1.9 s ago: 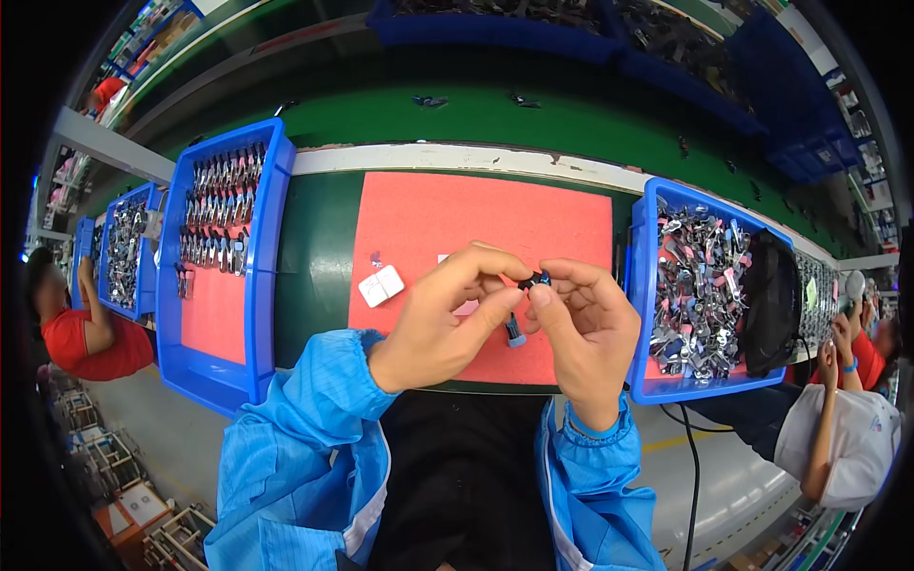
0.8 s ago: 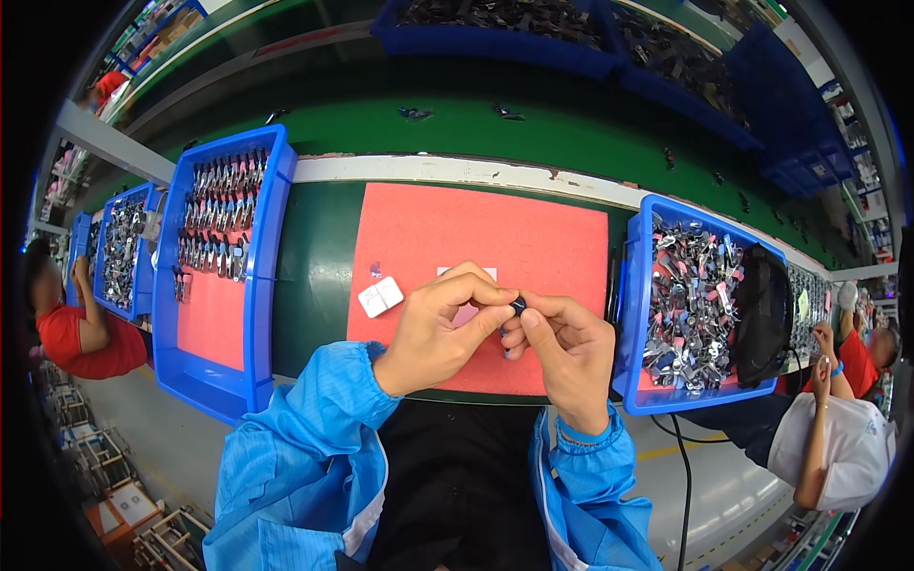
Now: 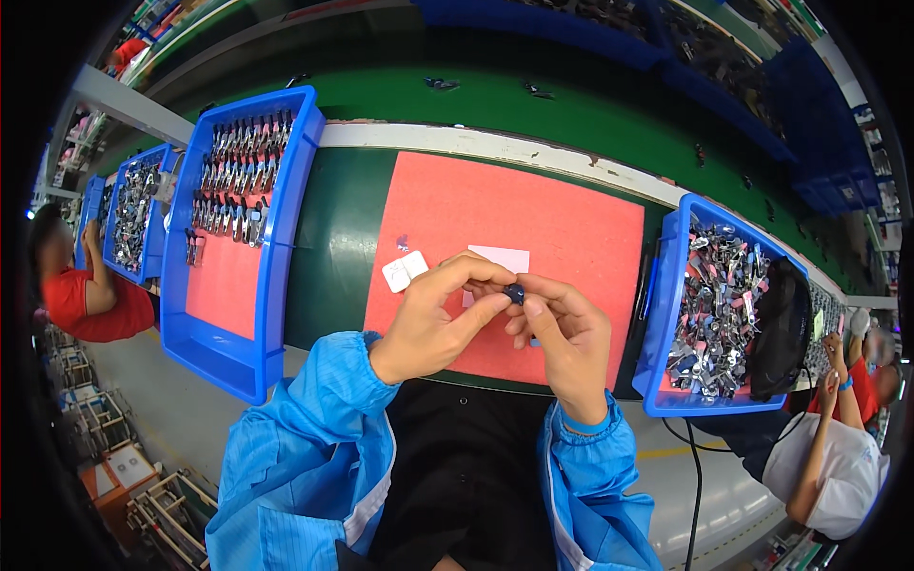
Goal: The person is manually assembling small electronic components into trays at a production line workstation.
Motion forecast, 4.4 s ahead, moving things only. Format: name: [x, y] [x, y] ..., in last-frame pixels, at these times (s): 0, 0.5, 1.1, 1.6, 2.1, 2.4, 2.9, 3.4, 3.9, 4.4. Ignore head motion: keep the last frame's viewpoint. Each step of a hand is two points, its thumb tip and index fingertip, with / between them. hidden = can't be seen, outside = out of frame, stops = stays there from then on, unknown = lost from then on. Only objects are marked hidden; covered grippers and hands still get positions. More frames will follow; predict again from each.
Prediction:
dark blue earbud: [514, 293] [413, 266] [413, 267] [414, 266] [416, 266] [414, 266] [477, 298] [481, 304] [484, 311] [488, 309]
left hand: [497, 303]/[506, 280] [400, 275]/[407, 263] [399, 285]/[400, 270] [397, 292]/[397, 274] [406, 275]/[400, 268] [402, 271]/[403, 258] [452, 307]/[458, 281] [461, 315]/[469, 296] [468, 319]/[473, 305] unknown
right hand: [533, 299]/[519, 280] [565, 301]/[553, 287] [693, 311]/[682, 292] [692, 314]/[683, 295] [682, 319]/[672, 299] [630, 319]/[620, 298] [490, 311]/[479, 281] [491, 318]/[481, 289] [495, 324]/[485, 296] [497, 323]/[491, 292]

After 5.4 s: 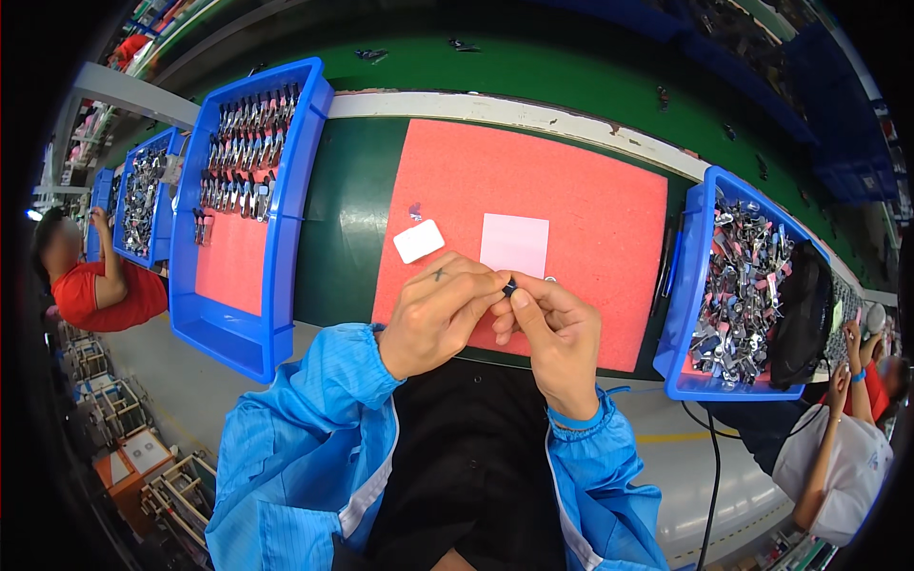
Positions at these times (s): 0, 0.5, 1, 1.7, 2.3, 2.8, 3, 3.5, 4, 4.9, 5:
dark blue earbud: [510, 287] [461, 245] [445, 227] [462, 244] [498, 276] [497, 272] [500, 265] [500, 259] [507, 275] [512, 293] [513, 294]
left hand: [489, 295]/[498, 280] [447, 252]/[462, 232] [418, 240]/[443, 224] [437, 246]/[460, 237] [481, 290]/[489, 262] [483, 283]/[491, 254] [483, 272]/[495, 247] [476, 258]/[492, 243] [480, 280]/[496, 268] [484, 297]/[495, 279] [485, 299]/[493, 280]
right hand: [518, 294]/[503, 276] [511, 285]/[496, 259] [518, 292]/[502, 280] [511, 286]/[502, 264] [503, 291]/[495, 258] [509, 284]/[495, 263] [520, 267]/[500, 259] [527, 268]/[515, 239] [523, 280]/[512, 251] [526, 313]/[517, 271] [527, 312]/[516, 275]

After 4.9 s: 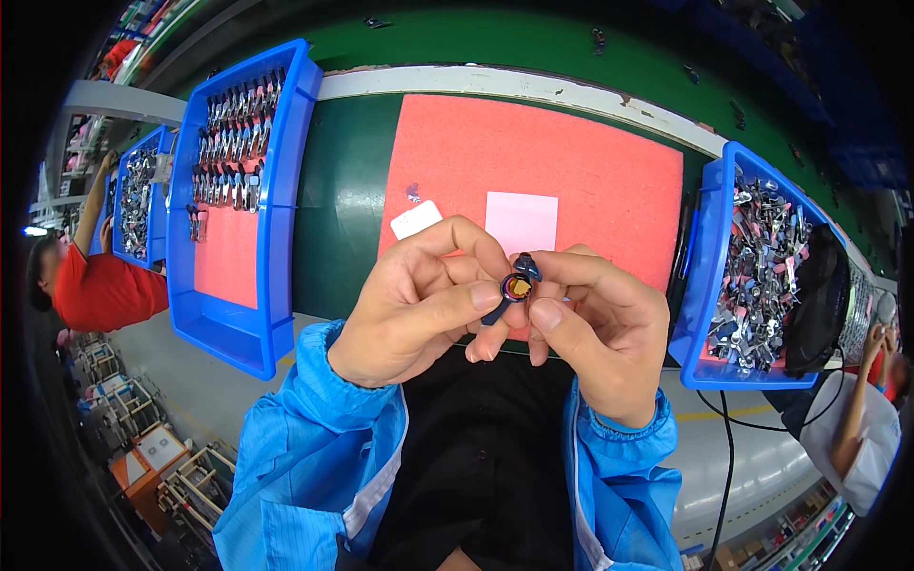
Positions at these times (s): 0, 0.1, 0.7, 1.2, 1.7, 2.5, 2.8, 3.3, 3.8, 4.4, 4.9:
dark blue earbud: [518, 283] [520, 285] [530, 282] [517, 273] [525, 258] [528, 266] [526, 266] [521, 270] [421, 220] stops
left hand: [486, 289]/[498, 268] [487, 291]/[496, 269] [503, 294]/[505, 270] [505, 295]/[499, 261] [493, 258]/[505, 241] [505, 277]/[511, 259] [507, 278]/[510, 262] [505, 281]/[510, 263] [405, 230]/[407, 216] [413, 227]/[409, 220] [402, 220]/[406, 210]
right hand: [534, 305]/[524, 258] [535, 304]/[522, 263] [535, 289]/[520, 267] [522, 285]/[516, 260] [524, 280]/[531, 236] [524, 290]/[533, 250] [536, 286]/[530, 247] [529, 281]/[516, 250] [554, 282]/[544, 253] [756, 269]/[755, 245] [737, 257]/[745, 245]

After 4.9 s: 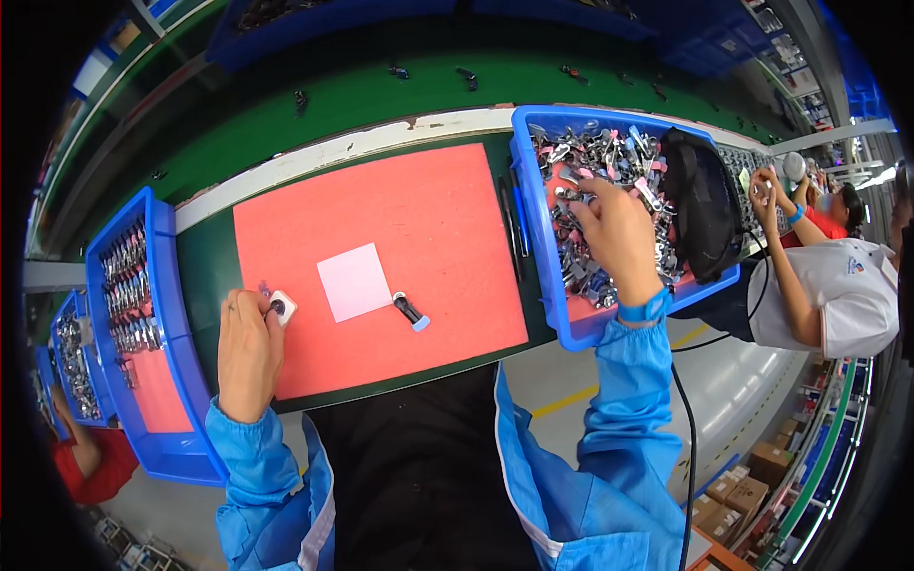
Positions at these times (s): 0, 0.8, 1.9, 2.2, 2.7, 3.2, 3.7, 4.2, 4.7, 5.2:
dark blue earbud: [277, 307] [275, 279] [294, 333] [321, 324] [320, 325] [332, 319] [342, 319] [418, 274] [128, 384] [112, 379]
metal spring clip: [574, 196] [328, 340] [359, 318] [347, 330] [345, 330] [354, 322] [349, 324] [425, 280] [132, 388] [123, 380]
left hand: [266, 315]/[263, 307] [279, 300]/[271, 280] [299, 348]/[279, 320] [304, 349]/[287, 318] [307, 346]/[299, 324] [320, 340]/[317, 320] [340, 336]/[341, 320] [360, 341]/[330, 285] [181, 370]/[168, 357] [151, 374]/[147, 381]
right hand: [583, 209]/[589, 194] [355, 336]/[358, 327] [372, 330]/[373, 321] [379, 338]/[376, 322] [382, 343]/[380, 323] [382, 338]/[373, 305] [368, 333]/[360, 303] [406, 301]/[399, 273] [334, 297]/[331, 281] [384, 277]/[384, 271]

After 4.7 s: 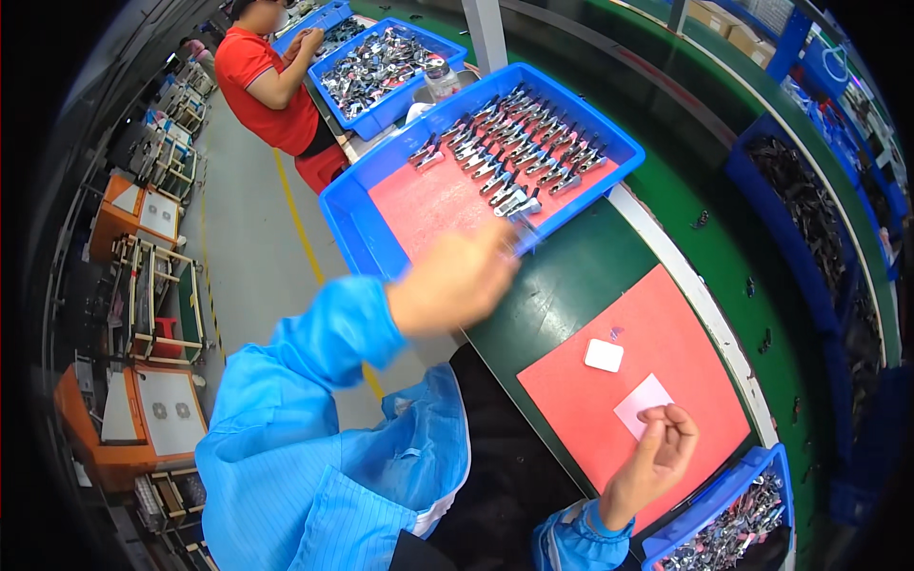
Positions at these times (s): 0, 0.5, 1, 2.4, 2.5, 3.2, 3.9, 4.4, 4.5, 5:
dark blue earbud: [520, 228] [425, 145] hidden hidden hidden [458, 168] stops
metal spring clip: [523, 240] [432, 163] hidden hidden hidden [453, 178] stops
dark blue earbud: [748, 287] [748, 287] [748, 287] hidden hidden [704, 462] [697, 436] [698, 449] stops
left hand: [507, 261]/[511, 238] [427, 181]/[413, 174] [481, 172]/[463, 166] [672, 506]/[690, 499] [646, 504]/[666, 499] [663, 459]/[680, 444] [674, 423]/[693, 416] [664, 428]/[692, 431] [665, 437]/[690, 438] [664, 441]/[684, 435]
right hand: [659, 418]/[666, 408] [667, 434]/[667, 428] [651, 449]/[653, 445] [669, 507]/[652, 483] [652, 504]/[629, 483] [666, 463]/[654, 459] [664, 453]/[673, 441] [667, 448]/[686, 433] stops

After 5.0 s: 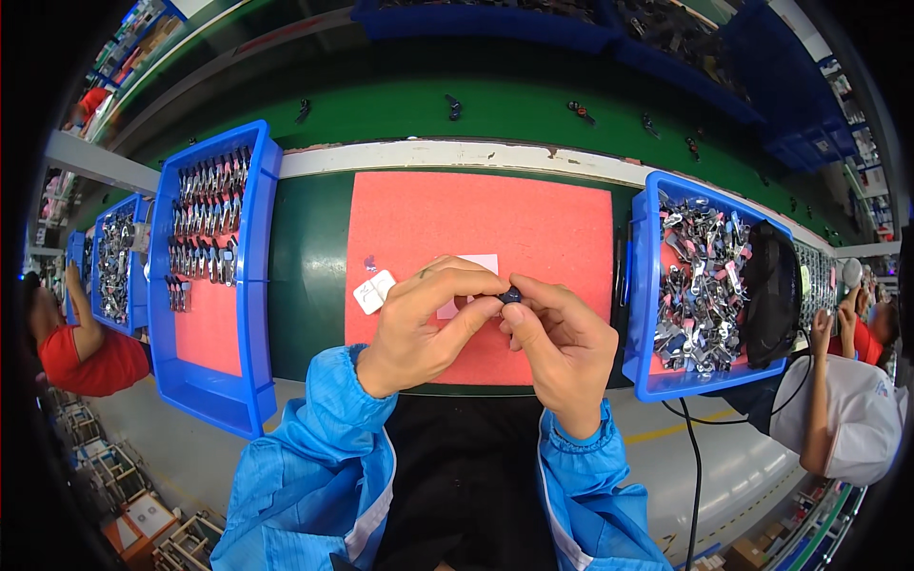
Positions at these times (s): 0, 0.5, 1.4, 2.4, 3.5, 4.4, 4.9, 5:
dark blue earbud: [511, 295] [512, 304] [378, 287] [380, 281] [483, 274] [487, 323] [476, 333] [491, 315]
metal spring clip: hidden hidden hidden [678, 281] [510, 321] [524, 329] [514, 334] [520, 317]
left hand: [491, 307]/[498, 285] [492, 316]/[500, 298] [372, 302]/[376, 292] [357, 288]/[353, 281] [467, 295]/[460, 264] [465, 337]/[480, 307] [472, 344]/[483, 312] [465, 346]/[468, 307]
right hand: [510, 313]/[513, 282] [522, 312]/[509, 286] [565, 313]/[558, 288] [680, 280]/[691, 279] [511, 349]/[514, 330] [527, 340]/[538, 324] [497, 345]/[502, 320] [493, 332]/[502, 310]

